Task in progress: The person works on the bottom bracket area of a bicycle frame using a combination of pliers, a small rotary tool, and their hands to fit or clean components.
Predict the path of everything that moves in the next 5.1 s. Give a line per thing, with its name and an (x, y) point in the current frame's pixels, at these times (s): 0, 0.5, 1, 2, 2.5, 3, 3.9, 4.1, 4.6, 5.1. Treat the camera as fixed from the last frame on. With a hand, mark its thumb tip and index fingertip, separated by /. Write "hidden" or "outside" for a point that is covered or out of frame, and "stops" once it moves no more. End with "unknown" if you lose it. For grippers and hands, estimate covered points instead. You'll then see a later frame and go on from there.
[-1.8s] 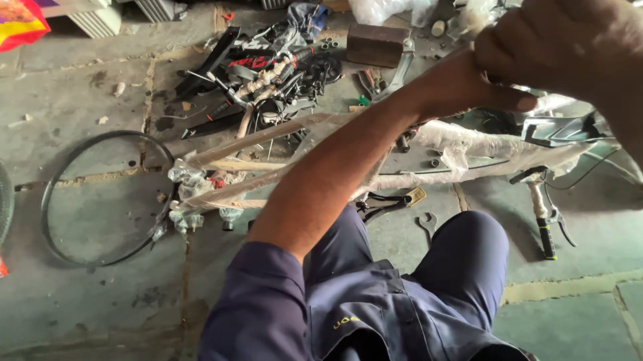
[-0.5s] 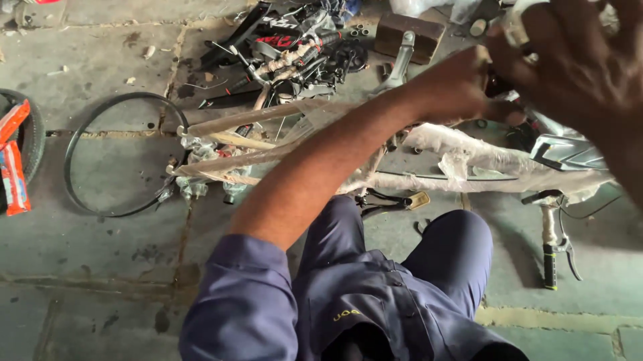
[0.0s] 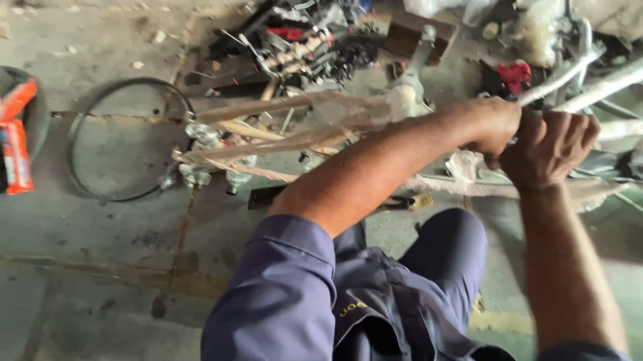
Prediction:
red and black slip-joint pliers: (524, 90) (527, 91) (507, 93) (537, 96) (521, 79) (365, 105) (440, 103) (466, 105) (468, 107) (498, 95)
left hand: (500, 165)/(497, 142) (535, 132)/(533, 99) (524, 139)/(523, 104) (535, 138)/(536, 106) (544, 119)/(548, 80) (358, 27)/(401, 25) (491, 68)/(513, 49) (524, 72)/(537, 56) (527, 74)/(533, 59) (544, 120)/(551, 82)
right hand: (523, 120)/(534, 117) (540, 80)/(562, 64) (525, 75)/(549, 50) (543, 83)/(579, 78) (532, 84)/(552, 46) (427, 150)/(420, 152) (519, 112)/(572, 78) (526, 105)/(557, 55) (535, 88)/(556, 58) (547, 91)/(598, 35)

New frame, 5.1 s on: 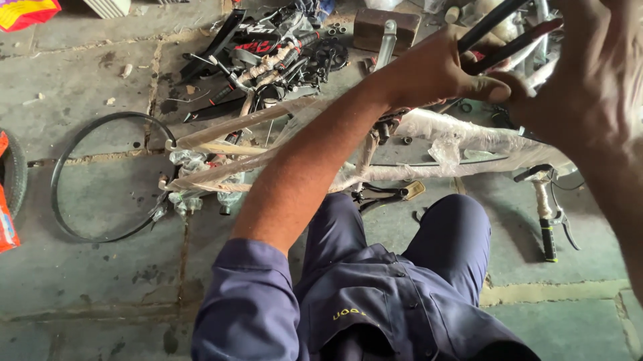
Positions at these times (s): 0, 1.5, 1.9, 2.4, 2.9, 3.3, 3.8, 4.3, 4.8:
red and black slip-joint pliers: (457, 80) (527, 113) (458, 226) (463, 221) stops
small dark metal lock ring: hidden hidden hidden (382, 100) (381, 114) (414, 133) (513, 191) (365, 133) (358, 133)
left hand: (506, 101)/(509, 66) (523, 145)/(513, 80) (339, 126)/(310, 89) (334, 169)/(311, 104) (312, 148)/(310, 118) (347, 165)/(326, 98) (376, 156)/(359, 88) (378, 155)/(359, 102) (378, 155)/(360, 100)
right hand: (506, 74)/(542, 17) (469, 153)/(473, 147) (448, 249)/(457, 245) (376, 198)/(374, 191) (344, 175)/(341, 165) (370, 183)/(369, 173) (511, 224)/(520, 204) (380, 143)/(407, 124) (389, 140)/(401, 118)

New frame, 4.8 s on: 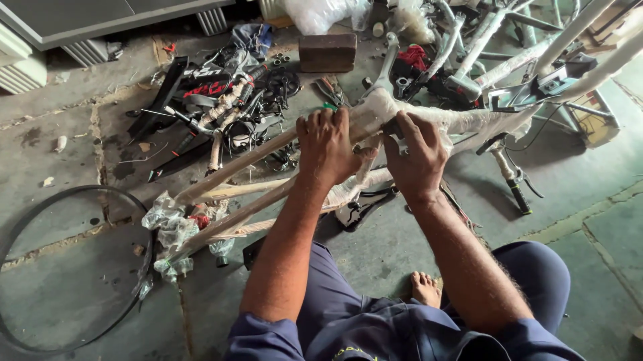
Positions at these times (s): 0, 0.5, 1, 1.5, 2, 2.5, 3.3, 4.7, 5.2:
right hand: (389, 135)/(400, 112) (389, 131)/(406, 110) (384, 130)/(406, 113) (386, 129)/(402, 117) (385, 132)/(402, 110) (385, 133)/(401, 108) (390, 118)/(404, 137) (380, 122)/(401, 128) (379, 136)/(387, 124)

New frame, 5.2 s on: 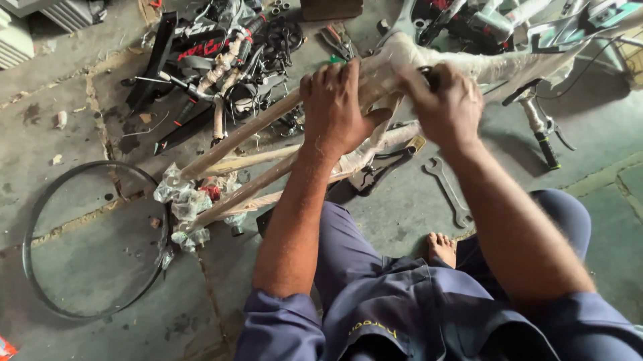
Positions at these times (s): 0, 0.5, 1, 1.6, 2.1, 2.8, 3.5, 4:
red and black slip-joint pliers: hidden hidden (505, 152) (452, 172) (538, 146) (454, 147) (430, 135) (464, 131)
left hand: (390, 108)/(356, 57) (390, 121)/(358, 69) (388, 105)/(354, 54) (363, 110)/(345, 70) (390, 90)/(361, 48) (458, 143)/(453, 124) (423, 161)/(426, 149) (491, 131)/(493, 127)
right hand: (398, 89)/(406, 74) (397, 83)/(426, 95) (518, 108)/(524, 116) (452, 175)/(460, 171) (538, 142)/(529, 142) (460, 153)/(449, 165) (466, 144)/(453, 147) (471, 151)/(477, 130)

